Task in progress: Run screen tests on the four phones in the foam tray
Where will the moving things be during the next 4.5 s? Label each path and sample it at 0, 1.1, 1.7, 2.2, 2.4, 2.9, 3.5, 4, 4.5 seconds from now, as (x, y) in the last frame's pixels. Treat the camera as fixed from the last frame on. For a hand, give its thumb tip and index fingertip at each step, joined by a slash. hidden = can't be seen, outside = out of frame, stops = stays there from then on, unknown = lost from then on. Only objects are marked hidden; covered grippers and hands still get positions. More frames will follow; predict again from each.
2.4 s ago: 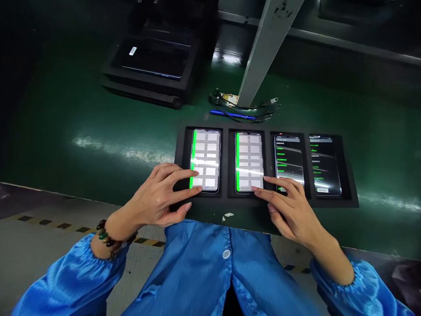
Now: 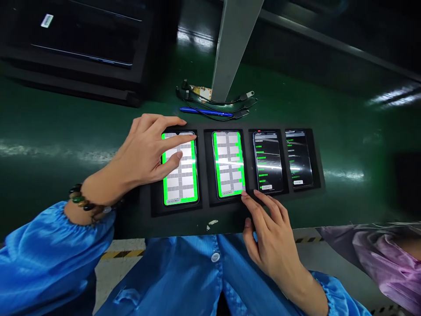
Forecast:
left hand: (181, 154)/(193, 137) (167, 152)/(180, 140) (173, 150)/(180, 137) (169, 147)/(179, 136) (157, 146)/(167, 137) (169, 159)/(180, 148) (165, 202)/(182, 191) (157, 207)/(173, 195) (176, 205)/(191, 192)
right hand: (250, 220)/(240, 194) (243, 155)/(232, 138) (244, 150)/(232, 138) (236, 150)/(224, 137) (227, 152)/(212, 139) (240, 157)/(225, 145) (248, 195)/(229, 186) (248, 201)/(227, 190) (258, 197)/(240, 186)

